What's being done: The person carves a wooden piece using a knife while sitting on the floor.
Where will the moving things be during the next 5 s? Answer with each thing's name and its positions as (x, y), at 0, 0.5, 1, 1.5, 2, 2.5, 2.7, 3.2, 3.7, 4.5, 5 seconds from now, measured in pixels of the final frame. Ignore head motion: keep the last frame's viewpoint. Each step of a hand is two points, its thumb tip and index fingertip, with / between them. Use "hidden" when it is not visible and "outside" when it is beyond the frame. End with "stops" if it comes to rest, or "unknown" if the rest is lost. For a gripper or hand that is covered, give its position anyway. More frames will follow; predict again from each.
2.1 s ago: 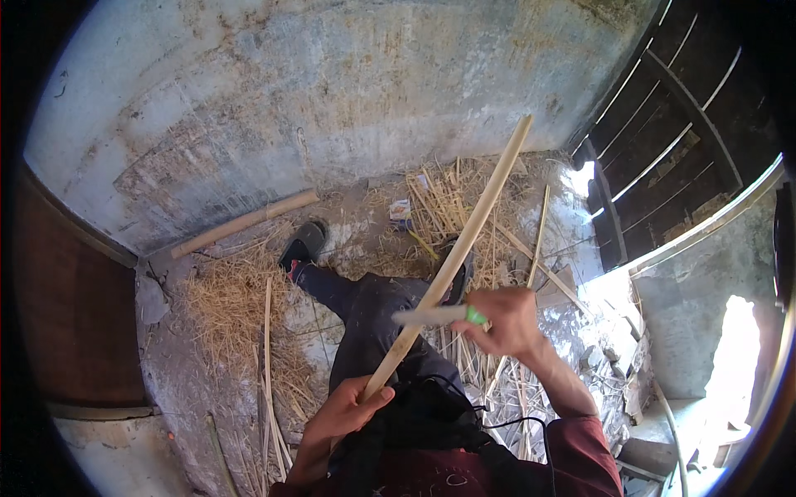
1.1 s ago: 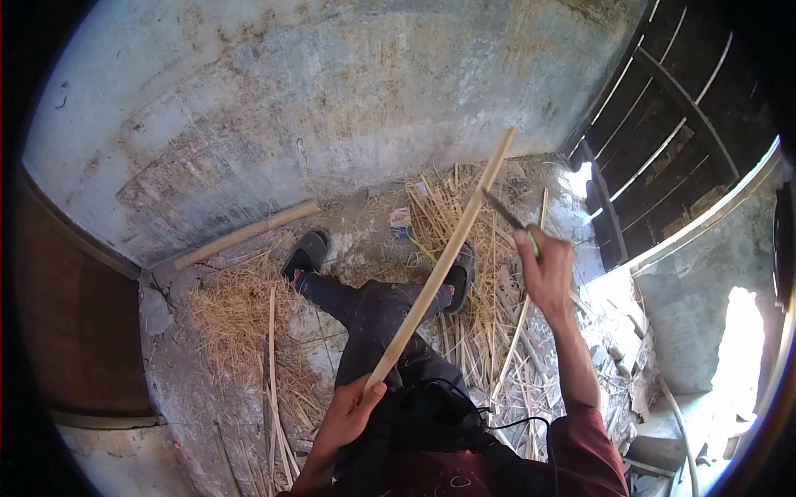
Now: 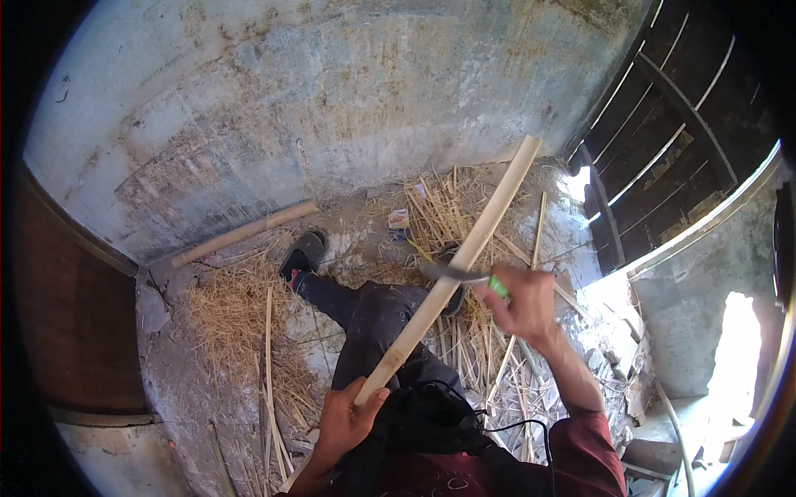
long bamboo strip: (442, 291) (441, 287) (449, 293) (439, 298) (430, 313) (421, 311) (413, 309) (407, 298) (409, 295) (414, 284) (414, 285)
green-handled knife: (475, 278) (492, 267) (494, 282) (530, 228) (572, 187) (570, 189) (555, 210) (451, 331) (453, 332) (454, 327) (453, 320)
left hand: (386, 389)/(380, 392) (384, 387)/(373, 393) (383, 391)/(370, 396) (377, 394)/(369, 396) (374, 392)/(365, 393) (368, 392)/(355, 396) (366, 387)/(354, 392) (370, 377)/(359, 381) (372, 377)/(363, 380) (373, 373)/(355, 384) (378, 377)/(362, 385)
right hand: (475, 288)/(496, 289) (491, 278)/(511, 277) (501, 280)/(519, 280) (522, 244)/(538, 248) (564, 201)/(573, 218) (566, 202)/(575, 220) (551, 220)/(562, 236) (451, 341)/(482, 333) (453, 340)/(482, 337) (451, 335)/(482, 327) (455, 325)/(480, 322)

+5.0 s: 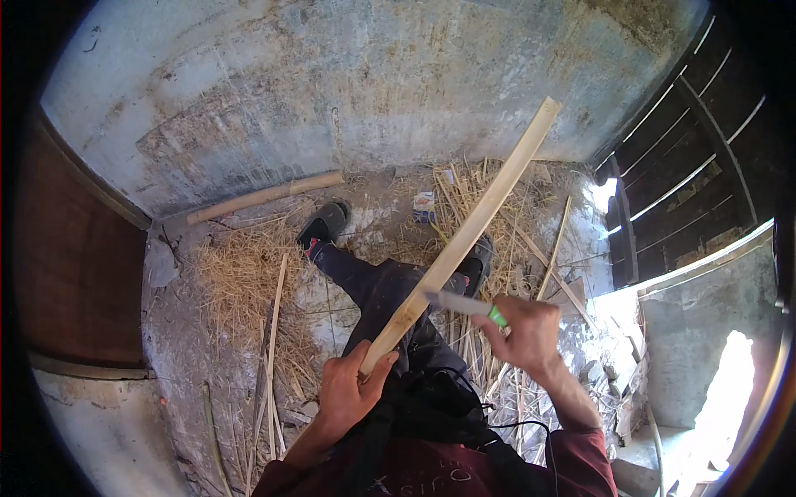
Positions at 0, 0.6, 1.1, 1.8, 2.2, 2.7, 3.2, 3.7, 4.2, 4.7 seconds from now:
long bamboo strip: (444, 267) (445, 272) (442, 279) (443, 279) (438, 283) (435, 287) stops
green-handled knife: (479, 308) (499, 282) (497, 289) (508, 272) (524, 253) (520, 256) (529, 244) (554, 211) (560, 201) (596, 181)
left hand: (395, 357)/(376, 363) (392, 364)/(373, 370) (388, 367)/(375, 370) (388, 368)/(370, 373) (385, 371)/(367, 376) (382, 372)/(367, 377) (383, 376)/(371, 375) (380, 377)/(364, 382) (374, 376)/(362, 379) (371, 379)/(358, 379)
right hand: (481, 313)/(505, 314) (495, 294)/(517, 295) (504, 288)/(523, 291) (508, 281)/(529, 283) (519, 269)/(536, 279) (523, 260)/(539, 268) (535, 248)/(549, 256) (552, 226)/(565, 240) (553, 219)/(567, 234) (585, 184)/(598, 203)

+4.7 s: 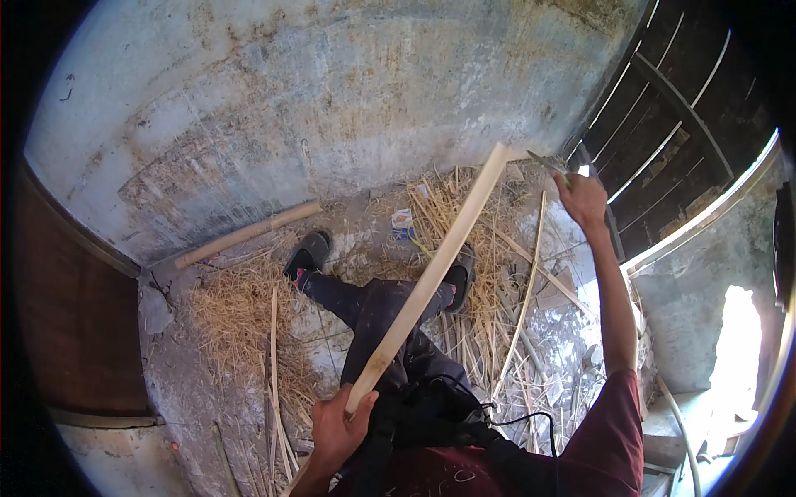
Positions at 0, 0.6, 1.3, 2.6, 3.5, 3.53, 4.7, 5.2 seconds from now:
long bamboo strip: (417, 302) (385, 331) (341, 264) (310, 194) (465, 182) (466, 183) (483, 201) (484, 209)
green-handled knife: (556, 171) (543, 217) (486, 286) (521, 252) (455, 284) (455, 285) (449, 311) (448, 312)
left hand: (369, 393)/(357, 396) (366, 372)/(346, 377) (382, 287)/(356, 271) (339, 274)/(349, 279) (405, 320)/(389, 318) (405, 321)/(389, 319) (419, 338)/(398, 332) (418, 343)/(400, 337)
right hand: (545, 177)/(562, 192) (525, 223)/(533, 234) (478, 301)/(478, 304) (513, 273)/(520, 251) (457, 296)/(456, 277) (456, 297)/(456, 278) (445, 328)/(464, 307) (439, 330)/(464, 314)

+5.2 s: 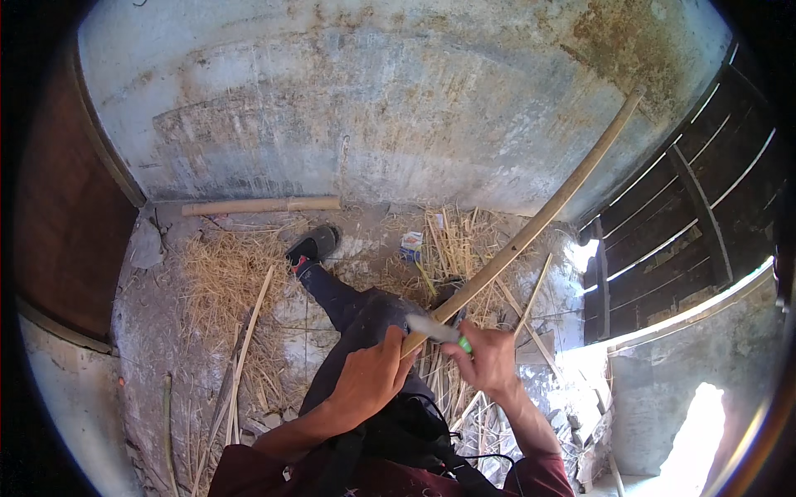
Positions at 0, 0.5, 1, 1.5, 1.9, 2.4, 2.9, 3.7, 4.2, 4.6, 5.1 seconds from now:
long bamboo strip: (510, 252) (510, 250) (508, 254) (509, 259) (508, 267) (491, 263) (499, 274) (514, 264) (514, 264) (499, 258) (502, 273)
green-handled knife: (450, 335) (448, 336) (480, 317) (460, 333) (461, 332) (491, 298) (454, 326) (452, 339) (451, 336) (478, 318) (457, 327)
left hand: (413, 356)/(398, 346) (408, 359)/(395, 348) (405, 365)/(392, 357) (403, 365)/(391, 357) (403, 370)/(391, 358) (397, 368)/(385, 360) (413, 368)/(392, 365) (421, 367)/(400, 365) (419, 368)/(398, 366) (408, 366)/(390, 364) (406, 372)/(387, 370)
right hand: (438, 349)/(463, 341) (443, 346)/(463, 338) (469, 330)/(481, 326) (454, 344)/(471, 331) (459, 336)/(475, 328) (486, 306)/(495, 314) (459, 344)/(471, 326) (444, 350)/(464, 348) (447, 347)/(465, 348) (472, 326)/(489, 335) (462, 332)/(481, 340)

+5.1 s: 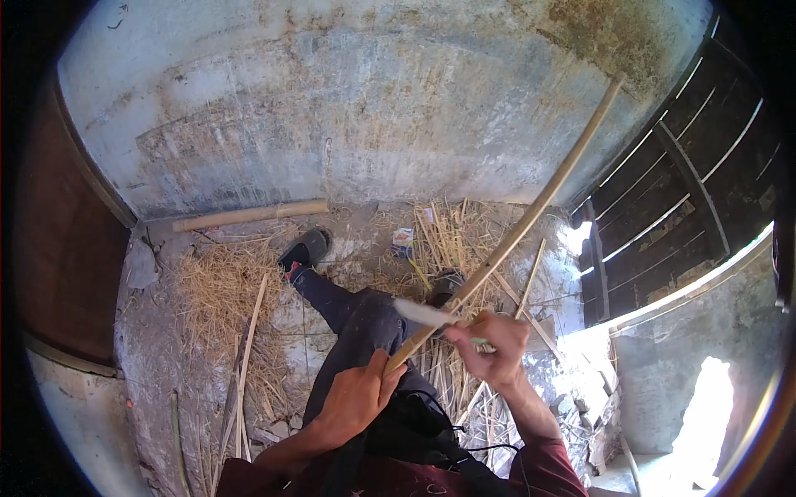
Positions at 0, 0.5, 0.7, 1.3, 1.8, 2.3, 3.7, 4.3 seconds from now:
long bamboo strip: (490, 263) (483, 266) (489, 271) (474, 273) (467, 278) (470, 284) (475, 312) (477, 316)
green-handled knife: (448, 322) (496, 287) (459, 315) (512, 247) (529, 234) (576, 186) (598, 187) (611, 181)
left hand: (401, 371)/(383, 370) (395, 376)/(376, 377) (396, 377)/(377, 377) (385, 381)/(369, 379) (377, 387)/(360, 384) (374, 396)/(358, 393) (367, 409)/(352, 404) (371, 404)/(362, 407)
right hand: (452, 326)/(473, 333) (481, 301)/(495, 312) (476, 307)/(486, 316) (508, 259)/(521, 273) (528, 231)/(546, 249) (578, 192)/(588, 211) (602, 186)/(610, 201) (611, 182)/(610, 197)

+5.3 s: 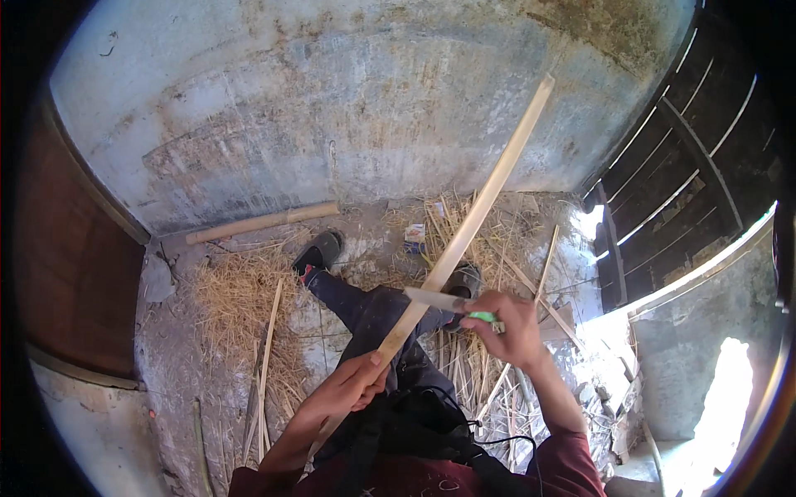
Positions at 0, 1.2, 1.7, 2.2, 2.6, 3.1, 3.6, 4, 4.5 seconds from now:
long bamboo strip: (445, 265) (474, 247) (478, 240) (488, 245) (490, 250) (491, 244) (490, 252) (470, 229) (478, 232)
green-handled knife: (458, 304) (429, 342) (443, 338) (437, 337) (458, 312) (454, 315) (487, 294) (469, 330) (469, 339)
left hand: (376, 355)/(377, 381) (416, 373)/(399, 348) (416, 375)/(391, 364) (421, 377)/(396, 367) (421, 382)/(394, 370) (421, 383)/(395, 366) (419, 386)/(394, 370) (409, 376)/(383, 364) (410, 377)/(386, 368)
right hand: (466, 321)/(475, 306) (431, 355)/(451, 346) (443, 345)/(466, 344) (440, 348)/(465, 344) (461, 322)/(482, 325) (453, 329)/(481, 330) (474, 307)/(498, 313) (469, 343)/(489, 343) (471, 351)/(491, 353)

